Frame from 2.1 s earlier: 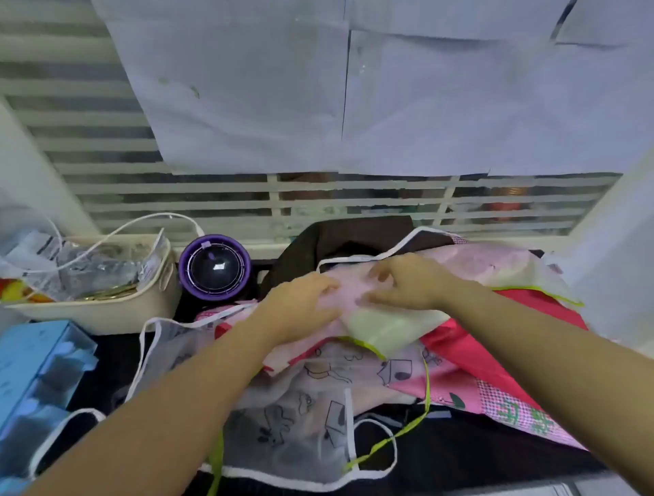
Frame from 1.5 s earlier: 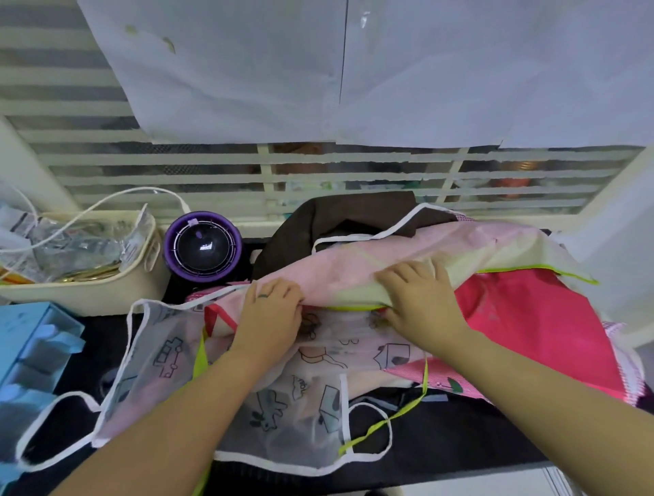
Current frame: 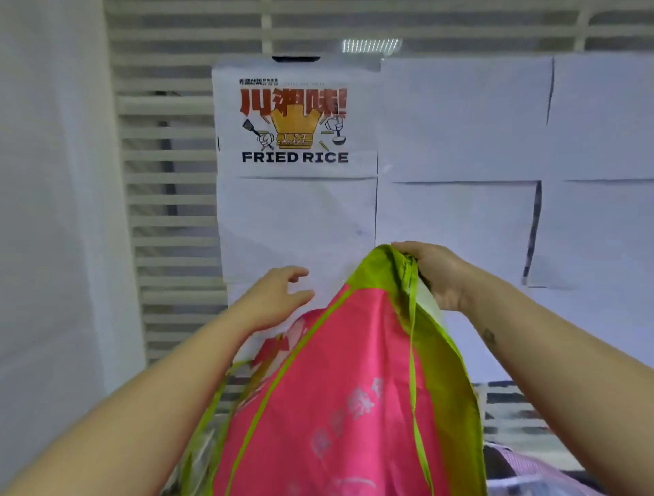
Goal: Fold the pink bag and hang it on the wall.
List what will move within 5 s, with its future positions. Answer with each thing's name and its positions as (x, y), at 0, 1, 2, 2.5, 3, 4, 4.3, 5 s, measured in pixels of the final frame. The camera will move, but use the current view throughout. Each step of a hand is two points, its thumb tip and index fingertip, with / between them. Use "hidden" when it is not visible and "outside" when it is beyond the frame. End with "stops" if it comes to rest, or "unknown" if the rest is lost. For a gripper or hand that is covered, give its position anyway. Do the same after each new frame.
pink and green fabric bag (apron): (353, 394) (413, 431) (354, 429) (394, 430) (421, 410) (387, 361) (385, 353) (396, 389)
left hand: (313, 291)/(309, 269) (407, 394)/(401, 392) (329, 322)/(328, 324) (371, 337)/(371, 316) (295, 354)/(318, 350) (275, 242)/(278, 236) (255, 230)/(258, 231) (231, 296)/(225, 305)
right hand: (387, 247)/(389, 267) (383, 292)/(394, 276) (471, 335)/(456, 319) (399, 305)/(397, 310) (482, 267)/(477, 271) (507, 278)/(528, 279) (506, 251)/(495, 248) (519, 283)/(513, 268)

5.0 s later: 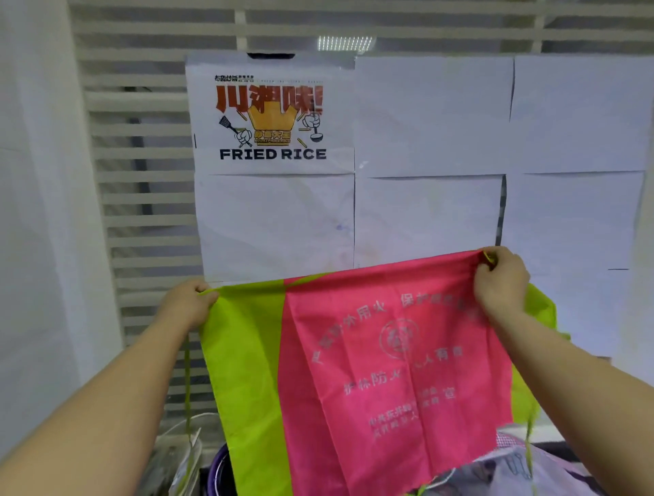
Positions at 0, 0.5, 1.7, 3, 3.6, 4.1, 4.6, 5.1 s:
pink and green fabric bag (apron): (378, 373) (372, 386) (384, 372) (346, 369) (355, 380) (356, 373) (385, 371) (365, 371)
left hand: (213, 293)/(208, 302) (214, 281)/(211, 286) (216, 238)/(236, 236) (184, 233)/(181, 224) (195, 236)/(201, 229) (212, 264)/(210, 256) (208, 271)/(217, 255) (162, 239)/(171, 234)
right hand: (488, 269)/(482, 255) (493, 286)/(480, 270) (535, 258)/(521, 251) (462, 262)/(457, 273) (474, 245)/(482, 264) (454, 259)/(466, 265) (478, 226)/(488, 236) (443, 233)/(459, 252)

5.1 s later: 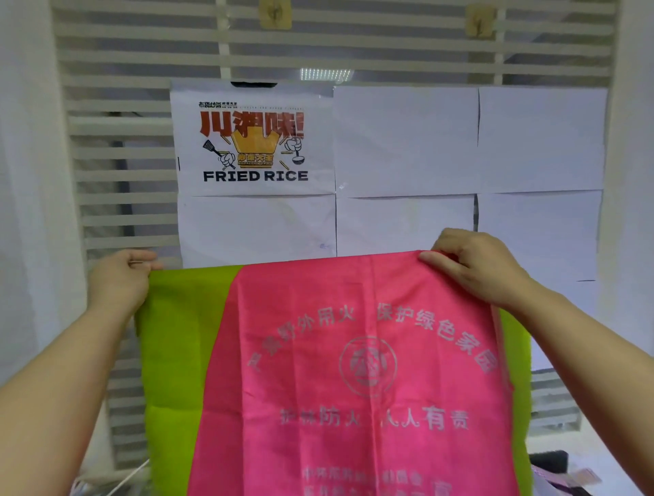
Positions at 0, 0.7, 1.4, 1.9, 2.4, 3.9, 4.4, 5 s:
pink and green fabric bag (apron): (347, 389) (393, 410) (423, 400) (432, 387) (392, 334) (417, 374) (353, 390) (368, 354)
left hand: (143, 261)/(153, 256) (341, 365)/(347, 347) (388, 312)/(415, 311) (350, 402)/(368, 397) (286, 281)/(287, 265) (308, 356)/(302, 361) (270, 298)/(245, 289) (218, 300)/(233, 284)
right hand: (417, 251)/(434, 269) (391, 261)/(422, 282) (374, 276)/(372, 291) (418, 244)/(418, 250) (447, 239)/(449, 237) (433, 251)/(425, 249) (487, 283)/(485, 283) (522, 292)/(500, 273)

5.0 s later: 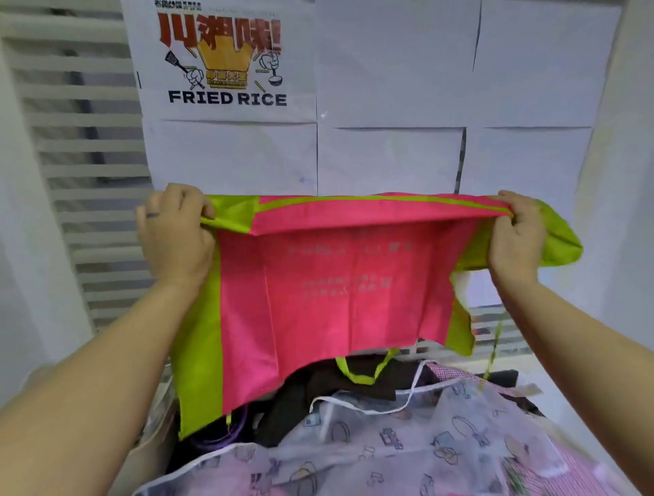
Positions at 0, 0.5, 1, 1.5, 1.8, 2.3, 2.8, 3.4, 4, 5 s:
pink and green fabric bag (apron): (342, 281) (398, 428) outside outside outside outside (375, 491) outside outside (393, 488)
left hand: (191, 227)/(206, 212) (232, 473)/(261, 450) outside (244, 479)/(248, 474) outside (310, 459)/(307, 456) (310, 423)/(311, 421) (260, 433)/(262, 426) (293, 442)/(288, 441) (294, 442)/(286, 459)
right hand: (495, 224)/(478, 206) (518, 477)/(525, 482) outside (519, 430)/(515, 429) (469, 410)/(464, 409) (348, 425)/(360, 431) (308, 420)/(322, 418) (338, 415)/(346, 418) (420, 452)/(420, 438) (430, 414)/(446, 413)

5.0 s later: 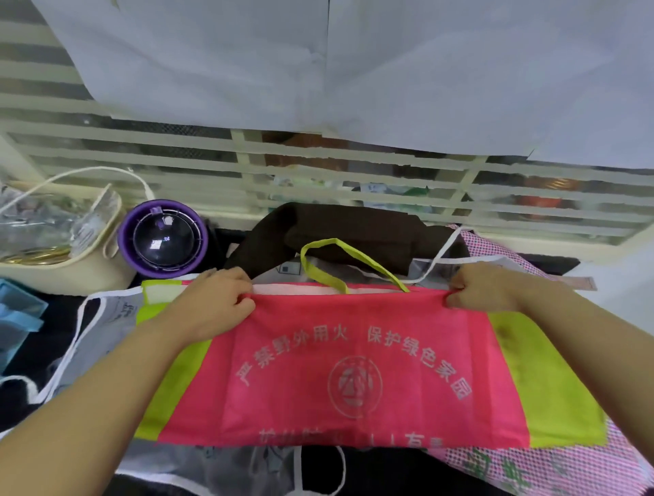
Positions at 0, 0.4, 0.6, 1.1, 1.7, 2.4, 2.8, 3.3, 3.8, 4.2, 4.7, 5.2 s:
pink and green fabric bag (apron): (363, 366) (347, 375) (342, 377) (342, 397) (351, 375) (345, 371) (343, 369) (332, 369) (328, 367) (334, 365) (325, 367) (327, 365)
left hand: (250, 298)/(247, 306) (249, 299)/(241, 294) (260, 299)/(249, 298) (258, 356)/(230, 343) (241, 291)/(225, 290) (259, 313)/(271, 294) (337, 376)/(327, 340) (317, 368)/(310, 330) (293, 358)/(281, 316) (232, 339)/(235, 307) (226, 285)/(220, 287) (281, 452)/(299, 375)
right hand: (442, 297)/(463, 303) (431, 306)/(449, 306) (432, 312)/(447, 309) (445, 308)/(456, 317) (459, 301)/(472, 317) (437, 298)/(452, 307) (428, 286)/(444, 288) (442, 348)/(452, 321) (350, 348)/(353, 317) (292, 374)/(304, 337) (275, 396)/(284, 342) (296, 402)/(302, 343)

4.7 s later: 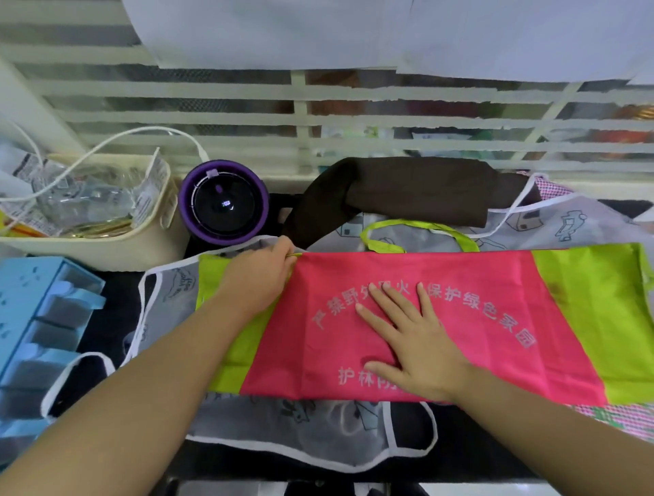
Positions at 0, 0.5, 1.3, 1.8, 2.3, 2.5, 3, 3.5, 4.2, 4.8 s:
pink and green fabric bag (apron): (409, 325) (408, 323) (410, 310) (404, 310) (401, 311) (404, 320) (389, 313) (387, 305) (398, 312) (399, 309)
left hand: (293, 249)/(283, 252) (373, 410)/(375, 336) (315, 346)/(337, 337) (237, 320)/(236, 329) (393, 344)/(384, 335) (389, 325)/(376, 329) (395, 298)/(380, 289) (371, 279)/(355, 278) (328, 286)/(304, 280) (319, 325)/(328, 297)
right hand: (362, 357)/(359, 303) (384, 361)/(377, 303) (505, 342)/(483, 342) (551, 332)/(541, 334) (550, 334)/(535, 338) (575, 330)/(573, 336) (588, 320)/(570, 314) (461, 288)/(473, 293) (371, 282)/(388, 291) (372, 280)/(388, 285)

